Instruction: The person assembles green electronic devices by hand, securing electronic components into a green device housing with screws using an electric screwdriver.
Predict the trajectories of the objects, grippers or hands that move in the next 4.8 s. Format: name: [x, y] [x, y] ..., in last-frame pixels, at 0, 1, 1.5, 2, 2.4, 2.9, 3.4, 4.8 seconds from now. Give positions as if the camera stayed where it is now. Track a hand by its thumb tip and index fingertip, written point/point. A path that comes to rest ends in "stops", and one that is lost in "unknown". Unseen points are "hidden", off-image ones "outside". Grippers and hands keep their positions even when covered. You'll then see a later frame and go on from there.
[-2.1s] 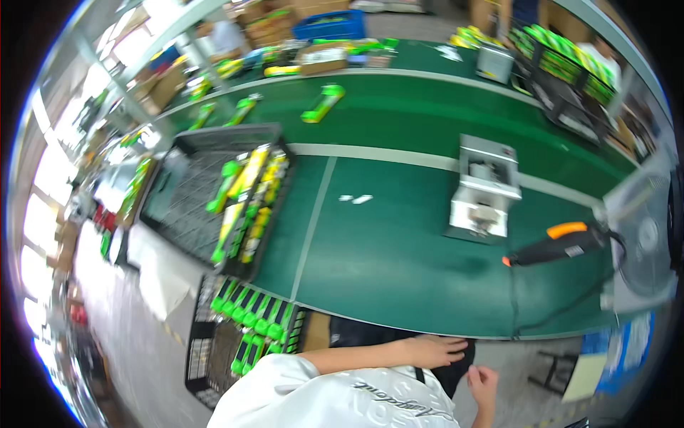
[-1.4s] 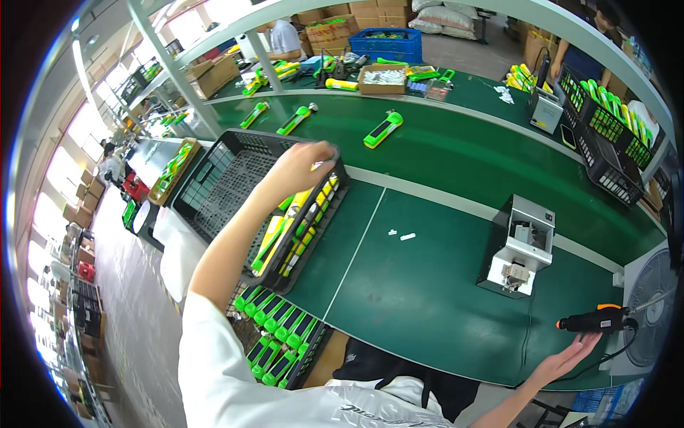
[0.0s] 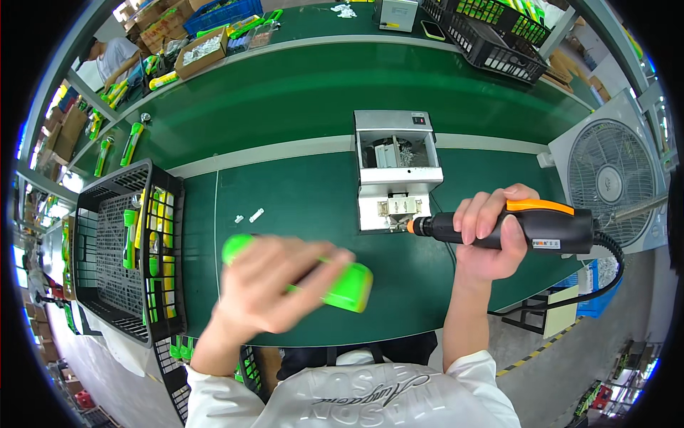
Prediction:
black and orange electric screwdriver: [508, 229] [434, 172] [444, 215] [441, 222] [437, 233] [457, 247] [448, 238] [450, 261]
green and yellow solar flashlight: [299, 273] [343, 274] [356, 264] stops
left hand: [318, 275]/[339, 255] [369, 288]/[378, 263] [384, 279]/[388, 255] [383, 279]/[388, 255] [384, 279]/[387, 254] [384, 278]/[390, 255] stops
right hand: [512, 224]/[512, 189] [419, 175]/[420, 154] [447, 215]/[449, 186] [438, 225]/[443, 200] [418, 238]/[430, 221] [477, 259]/[480, 223] [470, 244]/[483, 207] [453, 266]/[451, 235]

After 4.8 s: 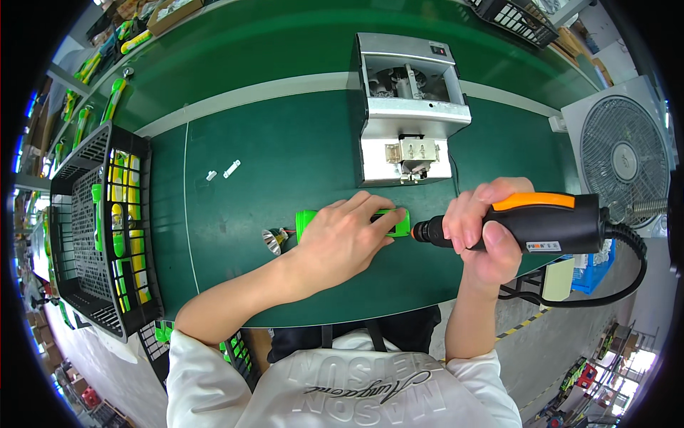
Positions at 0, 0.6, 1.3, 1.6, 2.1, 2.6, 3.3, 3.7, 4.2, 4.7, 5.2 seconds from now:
black and orange electric screwdriver: [513, 226] [498, 247] [536, 207] [529, 183] [509, 158] [475, 191] [465, 218] [460, 212] [516, 234] [535, 245] [508, 237]
green and yellow solar flashlight: [353, 225] [354, 226] [367, 222] [368, 221] [380, 211] [378, 212] [374, 214] [372, 214] [385, 217] [384, 221] [378, 218]
left hand: [388, 241]/[400, 215] [389, 242]/[400, 215] [370, 241]/[385, 215] [335, 234]/[346, 217] [355, 226]/[362, 211] [356, 228]/[356, 218] [354, 227]/[353, 218] [353, 230]/[360, 214] [355, 228]/[355, 220] [348, 227]/[346, 230] [346, 232]/[352, 222]
right hand: [493, 232]/[488, 191] [448, 242]/[465, 223] [527, 192]/[542, 159] [472, 160]/[497, 126] [472, 156]/[465, 118] [423, 196]/[430, 158] [392, 219]/[412, 195] [406, 209]/[429, 188] [515, 239]/[526, 195] [546, 259]/[557, 216] [559, 289]/[498, 182]

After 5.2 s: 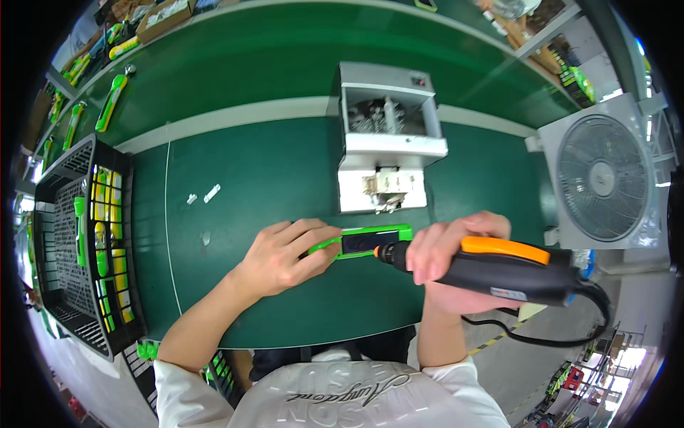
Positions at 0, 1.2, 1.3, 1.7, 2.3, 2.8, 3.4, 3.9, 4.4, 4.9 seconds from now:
black and orange electric screwdriver: [483, 269] [448, 280] [444, 284] [437, 298] [447, 299] [462, 307] [494, 300] [499, 294] [508, 273] [508, 278]
left hand: [327, 257]/[333, 248] [333, 252]/[332, 250] [334, 252]/[331, 249] [334, 256]/[337, 248] [337, 255]/[335, 250] [342, 267]/[343, 254] [276, 212]/[281, 199] [271, 213]/[280, 201] [271, 204]/[274, 200] [284, 199]/[289, 194]
right hand: [533, 315]/[475, 219] [509, 338]/[436, 234] [499, 348]/[431, 244] [423, 355]/[418, 259] [437, 330]/[451, 252] [487, 356]/[492, 278] [533, 361]/[515, 277] [534, 342]/[515, 271] [541, 303]/[508, 219] [544, 313]/[513, 216]

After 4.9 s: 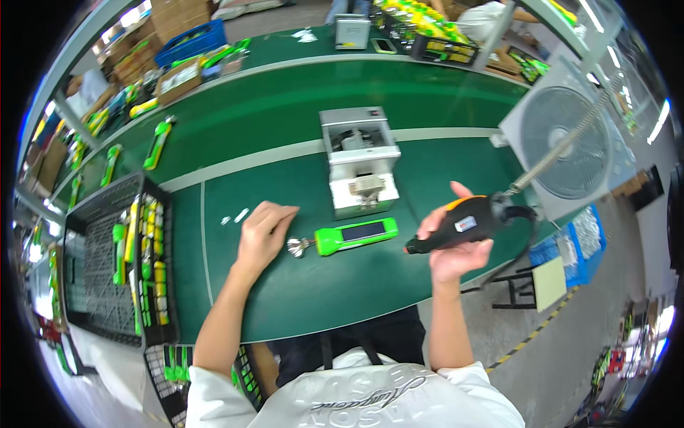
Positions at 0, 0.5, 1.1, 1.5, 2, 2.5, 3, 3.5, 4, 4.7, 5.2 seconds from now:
black and orange electric screwdriver: [460, 226] [472, 225] [448, 187] [434, 190] [401, 130] [399, 195] [392, 203] [386, 210] [388, 221] [392, 220] [428, 187]
green and yellow solar flashlight: [356, 235] [351, 234] [352, 218] [351, 235] [350, 234] [348, 236] [348, 234] [346, 234] [346, 238] [349, 238] [353, 238]
left hand: [291, 215]/[293, 210] [334, 239]/[342, 232] [322, 152]/[330, 140] [341, 259]/[340, 237] [339, 253]/[338, 237] [338, 255]/[336, 243] stops
right hand: [497, 240]/[452, 184] [497, 243]/[467, 188] [438, 176]/[447, 155] [422, 185]/[434, 162] [374, 130]/[376, 119] [378, 200]/[384, 174] unknown

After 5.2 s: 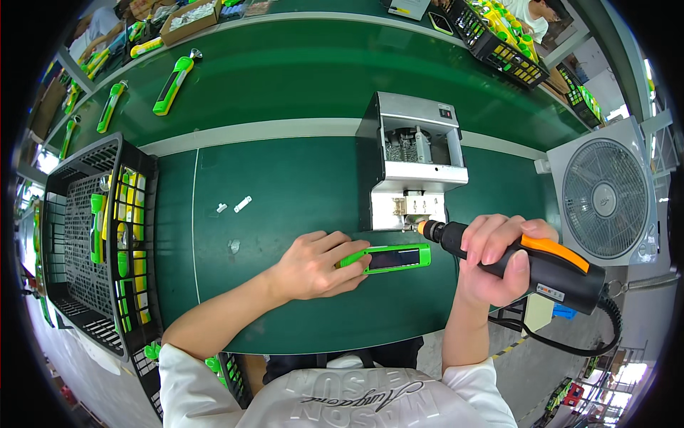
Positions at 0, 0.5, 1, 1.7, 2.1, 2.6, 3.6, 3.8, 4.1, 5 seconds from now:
black and orange electric screwdriver: [515, 262] [511, 199] [487, 200] [479, 249] [468, 245] [449, 235] [511, 297] [503, 287] [496, 275] [506, 289]
green and yellow solar flashlight: [384, 259] [383, 258] [387, 260] [386, 265] [385, 264] [384, 264] [317, 340] [261, 379] [174, 395] hidden
left hand: [358, 273]/[362, 261] [357, 271]/[361, 258] [359, 274]/[365, 264] [361, 271]/[367, 267] [361, 274]/[371, 267] [364, 276]/[369, 269] [304, 352]/[304, 345] [260, 393]/[248, 391] [184, 408]/[175, 407] unknown
right hand: [522, 259]/[532, 222] [478, 178]/[487, 157] [441, 203]/[448, 184] [443, 246]/[449, 214] [433, 241]/[440, 212] [400, 235]/[415, 219] [520, 296]/[522, 267] [513, 284]/[510, 258] [507, 271]/[502, 246] [505, 294]/[506, 262]

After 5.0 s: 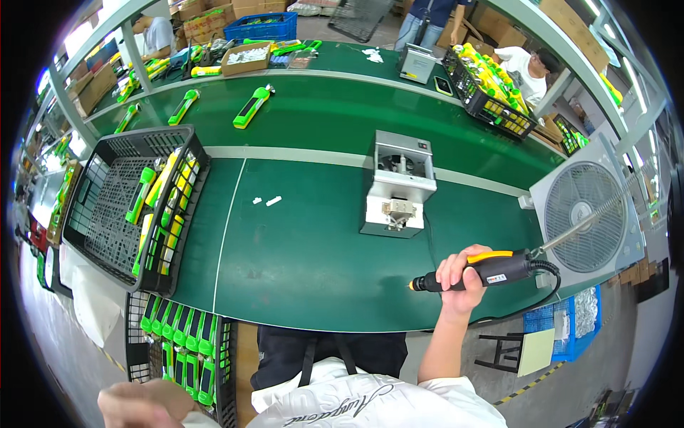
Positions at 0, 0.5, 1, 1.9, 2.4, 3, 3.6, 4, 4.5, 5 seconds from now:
black and orange electric screwdriver: [476, 273] [492, 294] [489, 297] [496, 284] [488, 251] [475, 227] [466, 219] [459, 193] [455, 174] [459, 189]
green and yellow solar flashlight: [251, 107] [251, 107] [251, 107] [263, 104] [315, 169] [348, 262] [349, 257] stops
right hand: [474, 274]/[475, 252] [487, 293]/[487, 272] [486, 298]/[488, 275] [487, 286]/[493, 271] [495, 253]/[494, 236] [486, 221]/[486, 201] [456, 211]/[466, 192] [437, 182]/[443, 170] [439, 160]/[438, 153] [444, 178]/[442, 168]

